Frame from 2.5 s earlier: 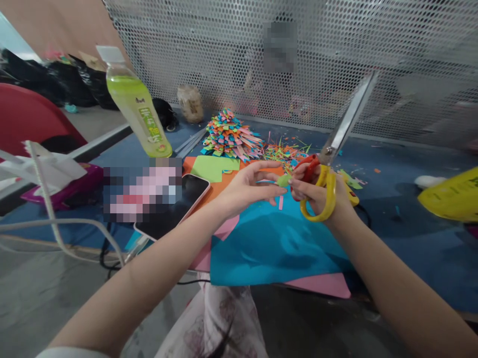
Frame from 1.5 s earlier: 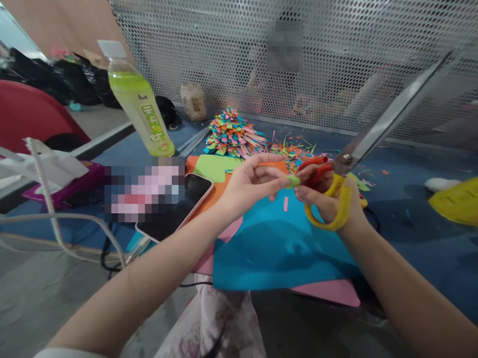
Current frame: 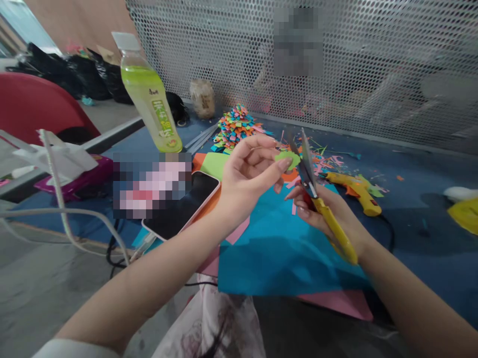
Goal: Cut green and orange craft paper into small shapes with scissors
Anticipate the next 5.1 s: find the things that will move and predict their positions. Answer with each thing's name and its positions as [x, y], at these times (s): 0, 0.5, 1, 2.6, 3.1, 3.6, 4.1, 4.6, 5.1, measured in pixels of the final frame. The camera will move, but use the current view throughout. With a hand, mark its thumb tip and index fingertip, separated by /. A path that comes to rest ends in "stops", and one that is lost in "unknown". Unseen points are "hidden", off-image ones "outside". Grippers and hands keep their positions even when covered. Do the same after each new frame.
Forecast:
small green paper piece: [288, 160] [283, 160] [287, 163] [280, 161] [277, 160] [292, 164] [288, 162] [278, 158] [278, 157]
left hand: [295, 160]/[275, 145] [295, 159]/[271, 154] [295, 165]/[274, 156] [292, 162]/[270, 153] [289, 161]/[270, 152] [298, 169]/[275, 155] [291, 162]/[271, 152] [281, 155]/[263, 147] [283, 153]/[265, 147]

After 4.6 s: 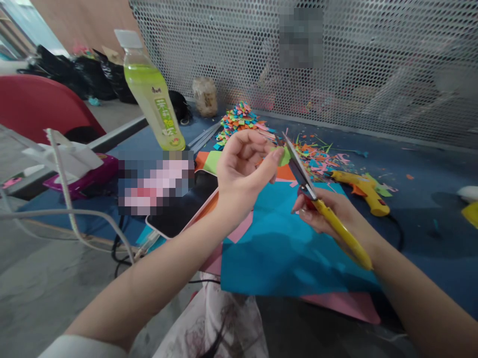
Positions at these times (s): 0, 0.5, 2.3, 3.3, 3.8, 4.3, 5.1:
yellow and red handled scissors: [309, 192] [309, 192] [324, 173] [340, 165] [341, 164] [325, 171] [311, 175]
small green paper piece: [282, 156] [283, 155] [298, 187] [304, 183] [306, 179] [287, 183] hidden
left hand: [286, 153]/[267, 144] [288, 150]/[268, 144] [297, 192]/[290, 175] [299, 184]/[291, 163] [303, 183]/[296, 168] [279, 184]/[283, 172] [294, 209]/[286, 184]
right hand: [291, 213]/[300, 212] [292, 210]/[298, 211] [295, 192]/[306, 183] [302, 191]/[304, 180] [296, 191]/[305, 181] [303, 177]/[307, 180] [292, 192]/[294, 185]

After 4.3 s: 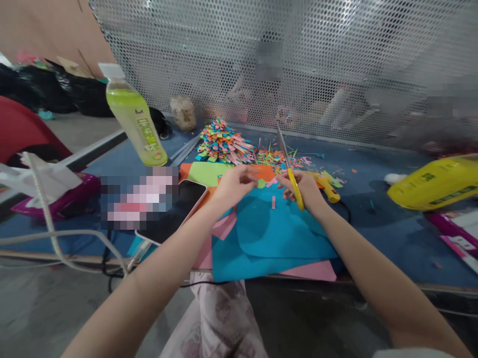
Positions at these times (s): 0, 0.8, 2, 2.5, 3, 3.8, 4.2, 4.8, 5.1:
yellow and red handled scissors: [290, 171] [281, 176] [276, 190] [282, 175] [276, 187] [287, 172] [280, 179] stops
small green paper piece: [261, 183] hidden [271, 195] stops
notched orange paper sheet: [208, 196] [208, 196] [208, 196] [208, 196] [208, 196] [241, 199] [234, 196] [239, 198] [239, 198]
light green paper sheet: [207, 173] [207, 173] [207, 173] [201, 171] [209, 171] [224, 172] stops
left hand: [256, 185]/[258, 175] [270, 204]/[261, 185] [299, 289]/[299, 243] [229, 180]/[225, 176] unknown
right hand: [273, 177]/[278, 180] [267, 191]/[269, 185] [272, 200]/[271, 193] [271, 186]/[275, 183] [269, 195]/[272, 191] [277, 179]/[282, 178] [275, 184]/[278, 186] stops

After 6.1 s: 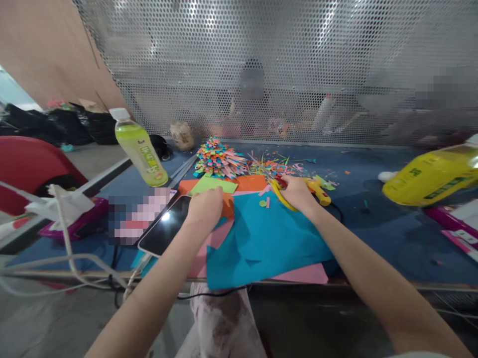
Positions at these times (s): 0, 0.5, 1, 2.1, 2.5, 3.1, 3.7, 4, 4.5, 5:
yellow and red handled scissors: [274, 183] [274, 185] [273, 186] [287, 169] [277, 179] [275, 181] [275, 182] [282, 176] [302, 160] [304, 160]
notched orange paper sheet: [227, 206] [227, 206] [227, 206] [227, 206] [227, 206] [227, 202] [213, 175] [245, 164] [268, 168] [266, 168]
left hand: [220, 198]/[219, 195] [230, 225]/[232, 215] [234, 235]/[239, 224] [246, 180]/[249, 156] unknown
right hand: [275, 188]/[273, 186] [272, 191]/[273, 190] [272, 190]/[273, 193] [285, 177]/[285, 179] [279, 183]/[278, 185] [275, 186]/[274, 184] [274, 187]/[276, 185] [266, 183]/[274, 180] [282, 169]/[291, 171] [278, 169]/[288, 172]

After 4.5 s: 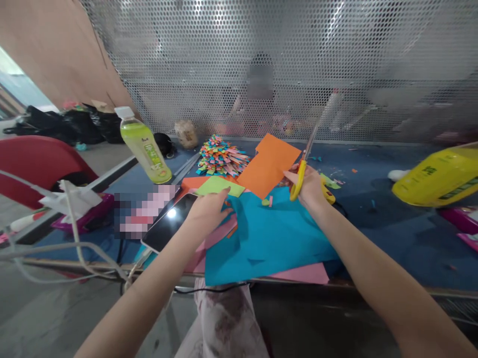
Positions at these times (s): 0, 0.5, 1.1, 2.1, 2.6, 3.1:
yellow and red handled scissors: [305, 158] [306, 158] [300, 159] [293, 165] [295, 167] [299, 166]
notched orange paper sheet: [268, 166] [266, 166] [258, 167] [249, 165] [246, 157] [242, 145]
left hand: [230, 208]/[230, 189] [235, 197]/[241, 181] [252, 181]/[253, 182] [254, 183]/[244, 165] [245, 174]/[236, 165] [249, 175]/[234, 163]
right hand: [283, 167]/[292, 170] [280, 167]/[290, 170] [274, 171]/[286, 170] [270, 178]/[281, 175] [270, 176]/[281, 175] [273, 173]/[283, 174]

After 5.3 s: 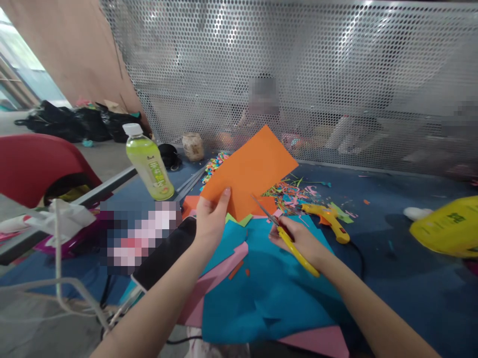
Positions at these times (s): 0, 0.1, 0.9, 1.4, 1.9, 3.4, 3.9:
notched orange paper sheet: [249, 173] [253, 176] [258, 180] [267, 186] [267, 188] [242, 182] [244, 184]
left hand: [229, 188]/[225, 179] [234, 189]/[229, 180] [240, 193]/[236, 183] [248, 198]/[243, 184] [250, 201]/[246, 191] [223, 187]/[224, 183] [225, 189]/[226, 184]

